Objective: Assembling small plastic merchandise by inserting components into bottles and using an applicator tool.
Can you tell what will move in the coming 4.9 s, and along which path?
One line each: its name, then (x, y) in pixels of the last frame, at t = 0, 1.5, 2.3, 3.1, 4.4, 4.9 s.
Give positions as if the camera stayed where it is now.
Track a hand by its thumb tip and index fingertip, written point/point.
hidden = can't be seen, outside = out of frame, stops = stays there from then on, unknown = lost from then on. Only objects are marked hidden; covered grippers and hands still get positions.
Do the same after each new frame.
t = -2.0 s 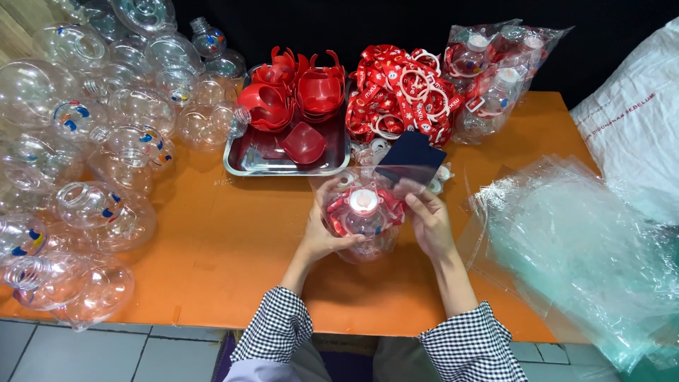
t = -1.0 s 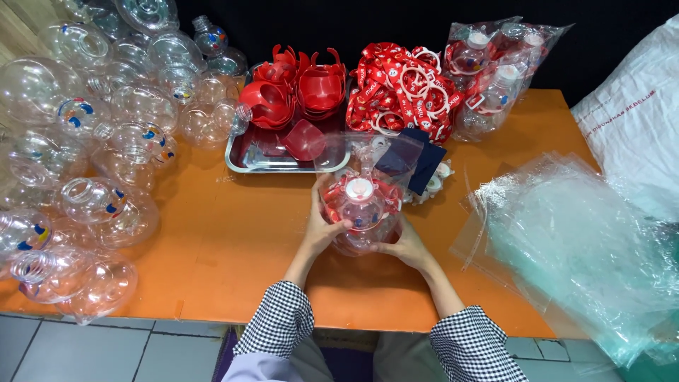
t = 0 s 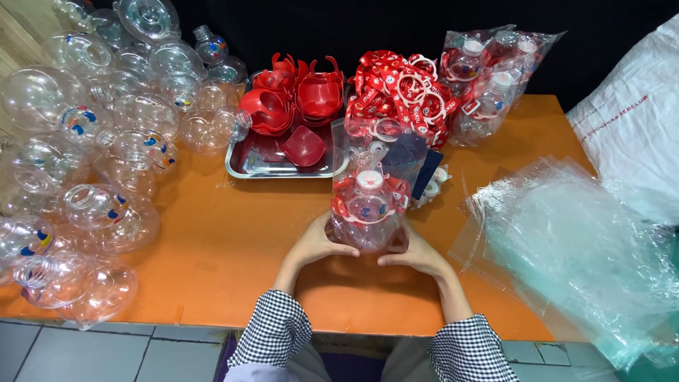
bagged bottle with white cap and red lanyard: (369, 206) (356, 207) (365, 212) (369, 220) stops
left hand: (360, 255)/(352, 211) (350, 258)/(341, 212) (357, 262)/(349, 217) (354, 228)/(335, 181) (331, 188)/(329, 178) (329, 187)/(329, 180)
right hand: (375, 263)/(389, 202) (386, 241)/(389, 216) (379, 245)/(403, 203) (398, 224)/(409, 185) (421, 208)/(421, 175) (432, 195)/(425, 178)

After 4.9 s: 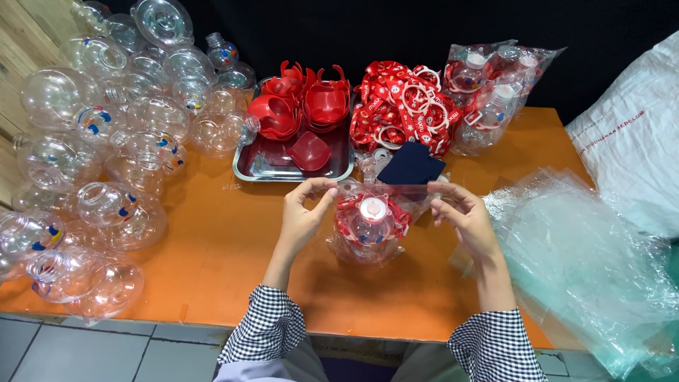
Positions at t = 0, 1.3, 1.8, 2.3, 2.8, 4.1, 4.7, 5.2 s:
left hand: (336, 191)/(336, 184) (337, 188)/(339, 181) (322, 203)/(337, 201) (324, 198)/(331, 202) (332, 213)/(326, 210) (333, 197)/(330, 194) (357, 212)/(359, 190) (352, 208)/(349, 195)
right hand: (435, 201)/(429, 184) (444, 196)/(435, 191) (440, 209)/(439, 212) (443, 204)/(430, 207) (437, 201)/(426, 208) (414, 198)/(412, 196) (410, 209)/(409, 193) (408, 207)/(409, 202)

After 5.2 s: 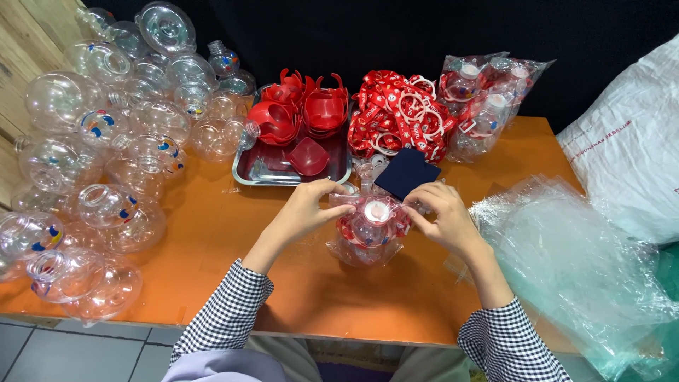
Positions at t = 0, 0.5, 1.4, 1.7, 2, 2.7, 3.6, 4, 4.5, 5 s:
left hand: (351, 210)/(348, 197) (349, 208)/(349, 205) (339, 206)/(340, 199) (342, 213)/(343, 195) (338, 205)/(340, 204) (362, 214)/(358, 207) (339, 208)/(339, 203) (342, 213)/(341, 199) (341, 214)/(340, 195) (338, 216)/(333, 188)
right hand: (406, 210)/(406, 205) (405, 212)/(403, 204) (423, 209)/(419, 201) (426, 209)/(420, 202) (424, 205)/(419, 201) (397, 212)/(397, 208) (418, 205)/(412, 192) (420, 203)/(416, 197) (425, 201)/(420, 194) (426, 209)/(431, 181)

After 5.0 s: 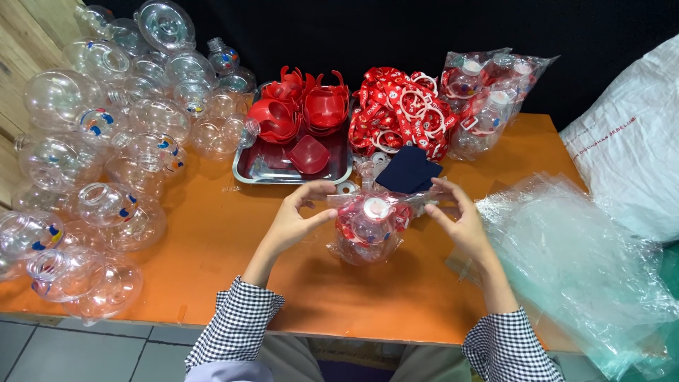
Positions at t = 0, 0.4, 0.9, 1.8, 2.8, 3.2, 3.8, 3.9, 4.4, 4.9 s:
bagged bottle with white cap and red lanyard: (371, 225) (372, 227) (395, 215) (509, 112) (536, 118) stops
left hand: (338, 215)/(334, 187) (361, 276)/(342, 214) (386, 264)/(371, 210) (418, 147)/(414, 112) (411, 131)/(394, 110) (413, 135)/(397, 117) (408, 139)/(396, 122) stops
right hand: (427, 208)/(432, 180) (367, 268)/(402, 218) (364, 252)/(423, 213) (465, 137)/(534, 116) (509, 137)/(565, 123) (501, 137)/(541, 119) (502, 139)/(539, 137) (503, 140)/(539, 137) (500, 140)/(517, 132) (458, 145)/(499, 133)

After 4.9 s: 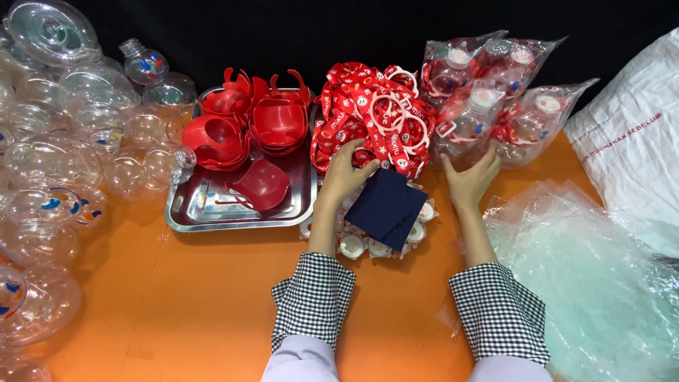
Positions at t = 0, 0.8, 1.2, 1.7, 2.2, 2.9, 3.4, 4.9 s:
bagged bottle with white cap and red lanyard: (533, 122) (533, 122) (535, 124) (535, 119) (524, 120) (508, 178) stops
left hand: (379, 166)/(363, 142) (378, 167)/(364, 143) (378, 167)/(364, 144) (378, 166)/(364, 143) (368, 160)/(355, 138) (329, 199)/(318, 173) (271, 225)/(250, 204) (191, 161)/(185, 143)
right hand: (443, 157)/(492, 142) (441, 154)/(487, 146) (502, 161)/(541, 152) (504, 154)/(537, 144) (476, 160)/(525, 148) (386, 190)/(402, 170) (340, 224)/(346, 211) (300, 267)/(300, 251)

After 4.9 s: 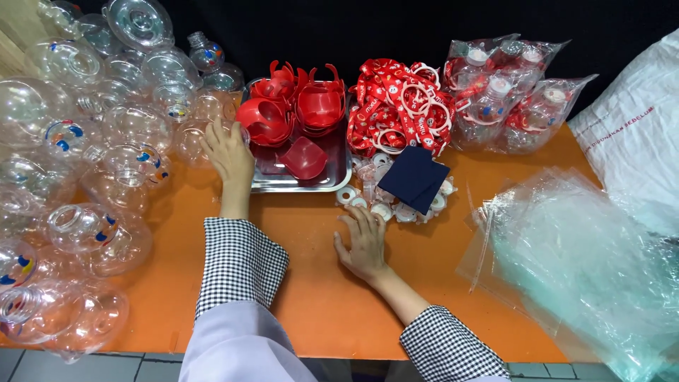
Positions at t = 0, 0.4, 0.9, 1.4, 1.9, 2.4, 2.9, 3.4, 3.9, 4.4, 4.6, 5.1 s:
clear snowman-shaped bottle with blue eyes: (136, 141) (136, 141) (136, 141) (136, 141) (140, 142) (180, 134) (241, 141) (320, 175) (351, 207) (347, 225) (352, 228) (358, 231)
left hand: (241, 143)/(237, 126) (241, 154)/(234, 131) (239, 163)/(230, 133) (176, 182)/(142, 165) (169, 173)/(156, 178) (208, 173)/(199, 180) (248, 184)/(241, 188) (296, 210)/(288, 205) (315, 233)/(299, 215) (350, 270)/(330, 210) (338, 277)/(333, 212) (344, 271)/(341, 216)
right hand: (336, 232)/(338, 218) (338, 231)/(340, 216) (338, 230)/(340, 216) (339, 230)/(340, 216) (339, 230)/(342, 215) (340, 229)/(343, 214) (341, 231)/(344, 215) (354, 222)/(375, 199) (353, 235)/(401, 189) (368, 252)/(368, 207) (390, 233)/(371, 216) (357, 243)/(368, 222)

